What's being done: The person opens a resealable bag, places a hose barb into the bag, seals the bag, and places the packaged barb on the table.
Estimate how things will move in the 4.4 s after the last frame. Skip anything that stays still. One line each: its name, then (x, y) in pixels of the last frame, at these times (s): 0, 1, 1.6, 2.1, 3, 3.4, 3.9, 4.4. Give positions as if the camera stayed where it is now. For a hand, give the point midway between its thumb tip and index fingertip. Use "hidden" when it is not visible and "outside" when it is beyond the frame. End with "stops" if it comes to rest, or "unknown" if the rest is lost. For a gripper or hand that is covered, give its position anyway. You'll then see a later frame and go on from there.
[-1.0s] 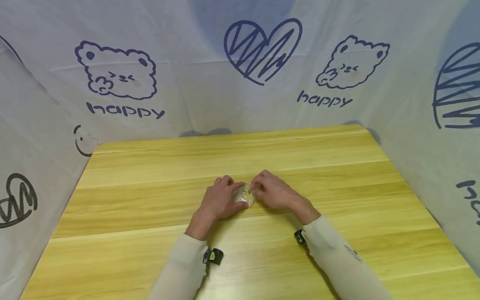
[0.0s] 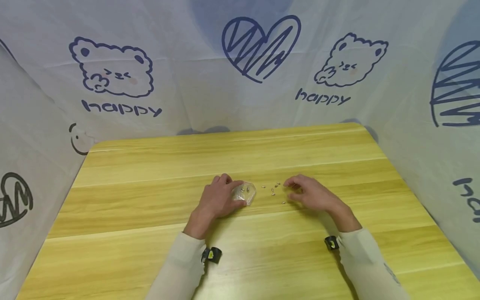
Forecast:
small metal hose barb: (285, 203) (284, 202) (282, 202) (281, 200) (255, 186) (248, 190) hidden hidden
right hand: (282, 189) (280, 202) (279, 201) (278, 197) (254, 184) (247, 187) (266, 177) (280, 171)

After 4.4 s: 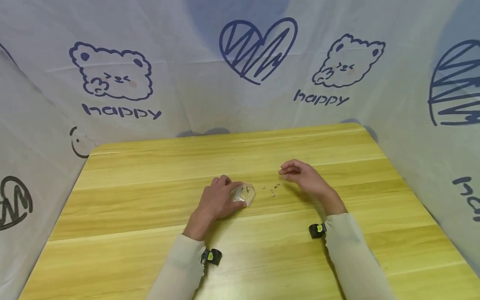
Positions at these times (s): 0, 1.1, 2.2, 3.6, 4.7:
small metal hose barb: (278, 184) (278, 184) (275, 185) (248, 190) hidden
right hand: (278, 172) (274, 183) (273, 183) (247, 189) (272, 179)

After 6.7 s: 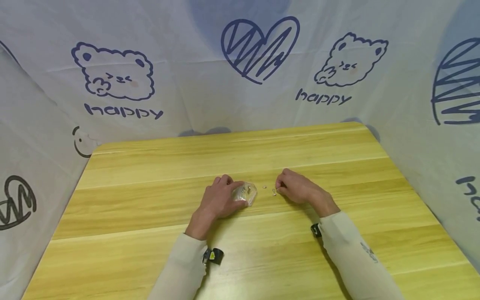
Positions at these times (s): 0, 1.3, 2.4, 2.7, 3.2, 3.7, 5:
small metal hose barb: (276, 187) (250, 189) hidden hidden hidden hidden hidden
small metal hose barb: (274, 191) (274, 191) (274, 191) (274, 191) (274, 191) (272, 189) (259, 185)
right hand: (274, 188) (250, 188) (274, 188) (273, 192) (271, 193) (270, 189) (258, 186)

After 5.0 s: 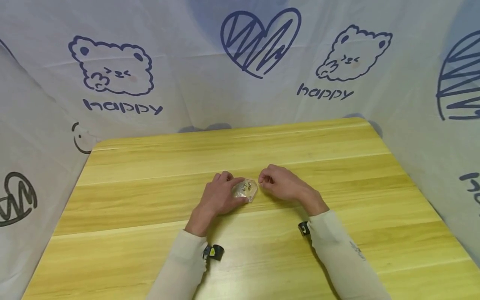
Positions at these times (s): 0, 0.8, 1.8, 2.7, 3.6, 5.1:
small metal hose barb: (274, 190) (274, 190) (273, 189) (261, 181) (255, 181) hidden
right hand: (259, 182) (272, 182) (270, 188) (259, 181) (254, 179) (263, 183)

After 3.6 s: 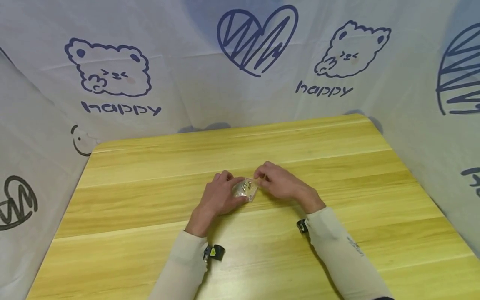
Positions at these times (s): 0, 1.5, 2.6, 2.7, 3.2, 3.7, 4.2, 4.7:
small metal hose barb: hidden (266, 183) (257, 180) (254, 181) (249, 185) hidden hidden hidden
left hand: (244, 186) (245, 186) (244, 186) (244, 186) (244, 186) (244, 186) (241, 177) (229, 179)
right hand: (254, 179) (263, 182) (256, 178) (254, 180) (248, 184) (251, 182) (259, 180) (256, 184)

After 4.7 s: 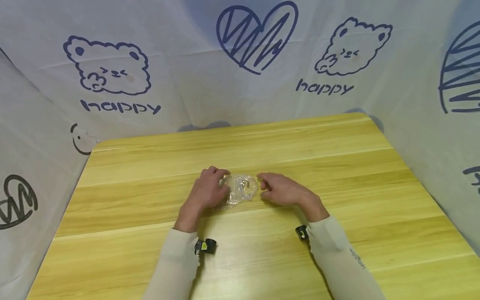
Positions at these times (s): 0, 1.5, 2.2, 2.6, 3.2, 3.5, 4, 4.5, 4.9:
clear resealable plastic bag: (240, 188) (253, 200) (251, 200) (250, 201) (248, 185) (252, 177) (253, 174) (247, 169) (249, 176)
left hand: (228, 178) (240, 197) (237, 186) (237, 181) (233, 167) (234, 164) (236, 158) (231, 155) (227, 157)
right hand: (256, 183) (263, 185) (262, 182) (260, 180) (262, 167) (269, 162) (270, 159) (259, 170) (265, 172)

